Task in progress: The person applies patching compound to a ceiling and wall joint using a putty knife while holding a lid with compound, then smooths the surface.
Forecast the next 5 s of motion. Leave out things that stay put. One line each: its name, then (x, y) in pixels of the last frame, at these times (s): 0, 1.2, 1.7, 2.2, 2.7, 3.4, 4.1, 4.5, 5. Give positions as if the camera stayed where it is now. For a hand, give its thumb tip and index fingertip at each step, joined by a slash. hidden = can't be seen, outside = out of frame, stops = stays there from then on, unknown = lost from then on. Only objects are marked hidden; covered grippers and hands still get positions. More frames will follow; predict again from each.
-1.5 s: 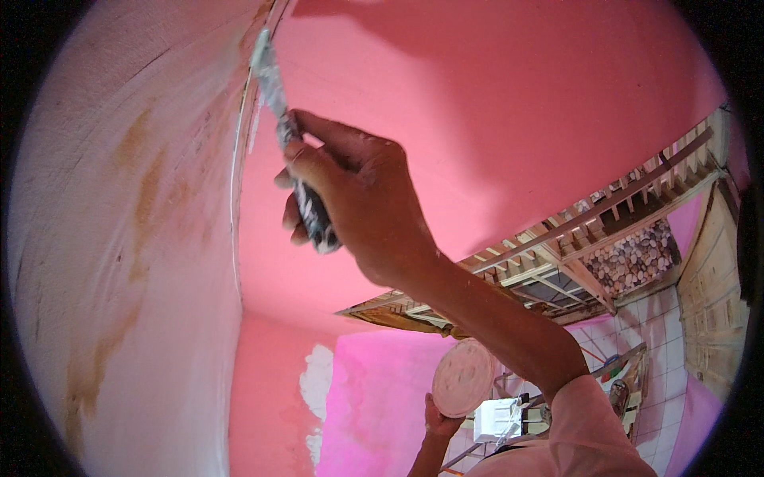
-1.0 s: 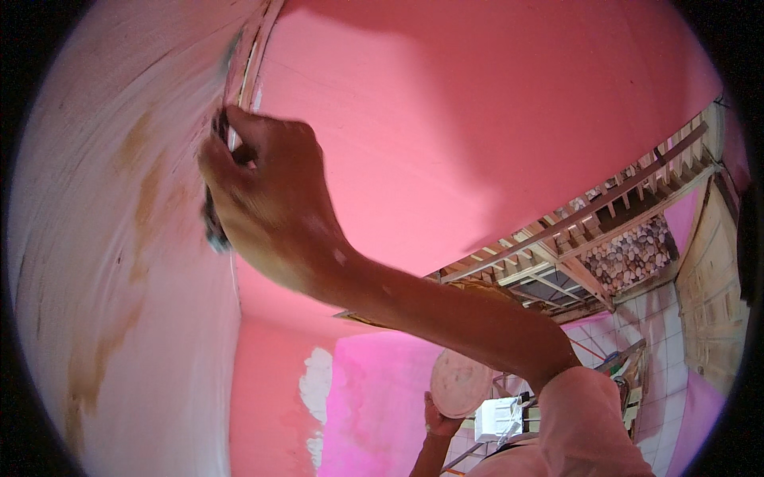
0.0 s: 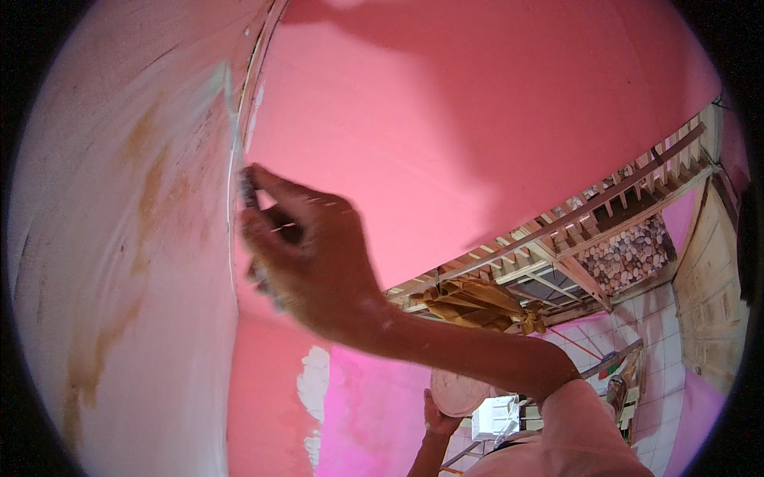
putty knife with dark speckled handle: (246, 179) (274, 41) (321, 73) (297, 42) (293, 63) (436, 228) (578, 322) (580, 331) (577, 333)
round plastic lid with compound: (460, 386) (467, 370) (466, 369) (466, 370) (466, 368) (468, 356) (517, 328) (523, 305) (535, 303)
left hand: (426, 390)/(448, 375) (434, 385)/(456, 371) (431, 385)/(454, 371) (432, 383)/(454, 369) (432, 382)/(455, 368) (430, 371)/(454, 356) (471, 334)/(500, 323) (475, 313)/(503, 298) (485, 307)/(511, 297)
right hand: (246, 211)/(256, 176) (257, 57)/(253, 76) (319, 88)/(312, 82) (290, 48)/(283, 57) (281, 85)/(279, 74) (447, 244)/(436, 222) (579, 344)/(582, 335) (588, 349)/(591, 328) (586, 350)/(589, 330)

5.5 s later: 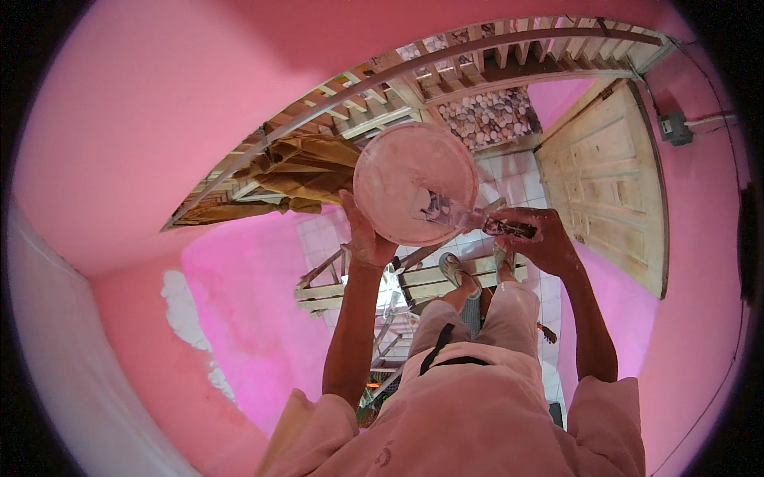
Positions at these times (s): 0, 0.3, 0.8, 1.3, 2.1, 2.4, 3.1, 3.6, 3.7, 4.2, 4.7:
putty knife with dark speckled handle: (480, 221) (471, 231) (504, 215) (504, 216) (465, 126) hidden hidden hidden hidden hidden hidden
round plastic lid with compound: (415, 184) (395, 185) (420, 189) (431, 207) (386, 191) (356, 217) hidden hidden hidden hidden (339, 239)
left hand: (341, 193)/(381, 173) (318, 201)/(359, 174) (338, 197)/(381, 173) (356, 203)/(400, 185) (311, 213)/(355, 181) (291, 248)/(330, 216) unknown
right hand: (501, 240)/(494, 217) (487, 256)/(487, 229) (526, 229)/(525, 207) (531, 225)/(522, 202) (511, 195)/(490, 134) unknown

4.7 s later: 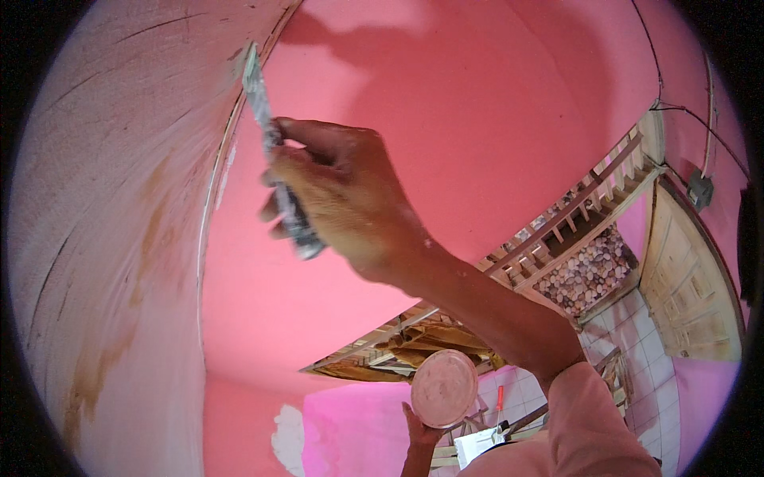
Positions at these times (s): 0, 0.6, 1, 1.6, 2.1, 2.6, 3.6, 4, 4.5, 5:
putty knife with dark speckled handle: (272, 136) (311, 83) (290, 109) (302, 147) (289, 147) (317, 97) (326, 155) (211, 181) (300, 131) (305, 264)
right hand: (267, 149)/(266, 158) (320, 87)/(308, 91) (288, 112)/(279, 118) (301, 160)/(298, 152) (307, 148)/(286, 158) (324, 99)/(312, 105) (329, 181)/(313, 156) (198, 222)/(219, 136) (308, 146)/(296, 136) (333, 284)/(299, 234)

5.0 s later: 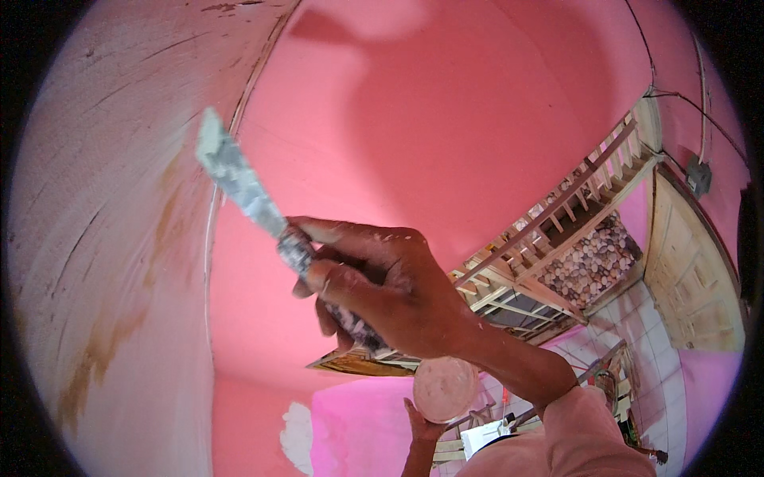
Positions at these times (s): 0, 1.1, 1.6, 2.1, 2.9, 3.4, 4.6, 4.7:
putty knife with dark speckled handle: (294, 246) (217, 197) (313, 126) (318, 136) (452, 253) (526, 307) (383, 40) (370, 37)
round plastic lid with compound: (445, 386) hidden (442, 387) (449, 375) (459, 377) (484, 372) (458, 389) (458, 390)
right hand: (317, 261)/(289, 221) (213, 229)/(227, 172) (325, 135)/(313, 125) (341, 141)/(319, 144) (457, 265)/(457, 274) (526, 329)/(531, 318) (397, 68)/(419, 49) (383, 62)/(405, 42)

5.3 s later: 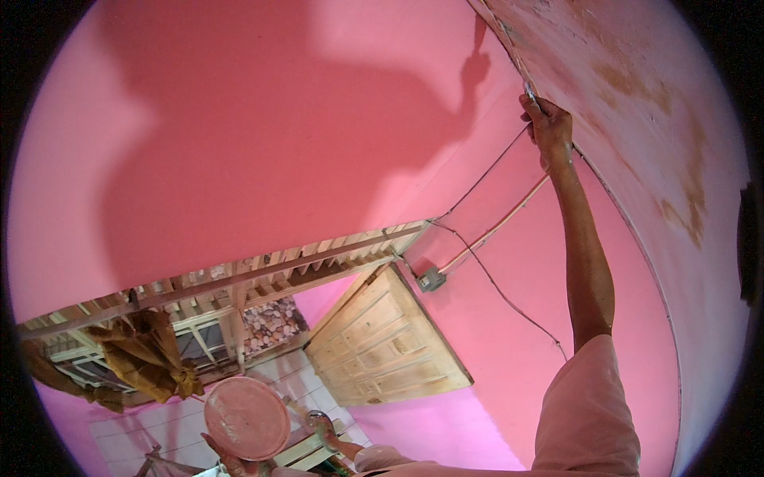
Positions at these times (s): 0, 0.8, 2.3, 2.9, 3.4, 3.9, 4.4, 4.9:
putty knife with dark speckled handle: (528, 86) (528, 116) (445, 285) (331, 381) (307, 383) (318, 389) (312, 392) (299, 386)
round plastic lid with compound: (242, 421) (248, 418) (244, 396) (229, 369) (239, 373) (224, 383) (211, 397) (198, 365)
right hand: (521, 99)/(521, 105) (522, 123)/(520, 128) (449, 301)/(448, 292) (348, 393)/(344, 370) (327, 395)/(320, 373) (326, 406)/(326, 384) (315, 411)/(318, 393) (305, 407)/(310, 388)

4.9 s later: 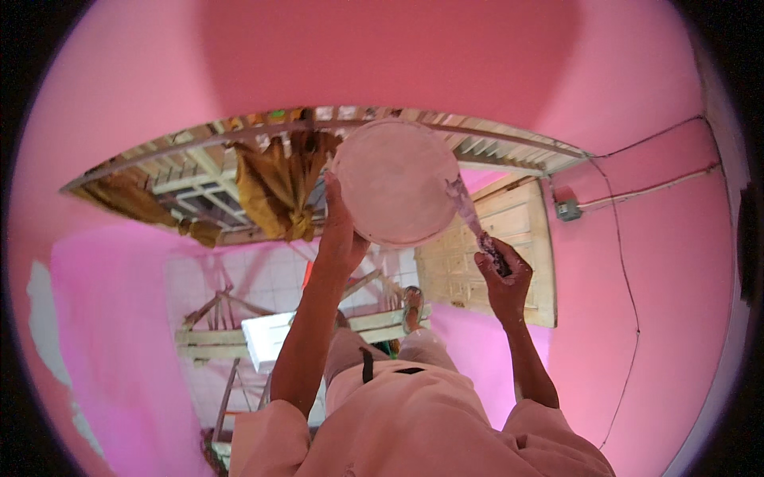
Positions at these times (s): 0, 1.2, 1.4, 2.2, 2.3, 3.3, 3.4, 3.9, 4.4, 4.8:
putty knife with dark speckled handle: (480, 234) (726, 160) hidden hidden hidden hidden hidden hidden (735, 214) hidden
round plastic lid with compound: (395, 182) (657, 109) (691, 104) (645, 108) (637, 112) (598, 159) (597, 167) (592, 178) (600, 188) (592, 194)
left hand: (323, 178)/(365, 164) (611, 16)/(643, 65) (649, 1)/(673, 58) (603, 20)/(633, 66) (597, 26)/(627, 70) (557, 88)/(589, 120) (555, 93)/(587, 124) (548, 111)/(580, 134) (560, 121)/(587, 144) (557, 132)/(584, 154)
right hand: (479, 255)/(487, 240) (722, 178)/(724, 165) unknown

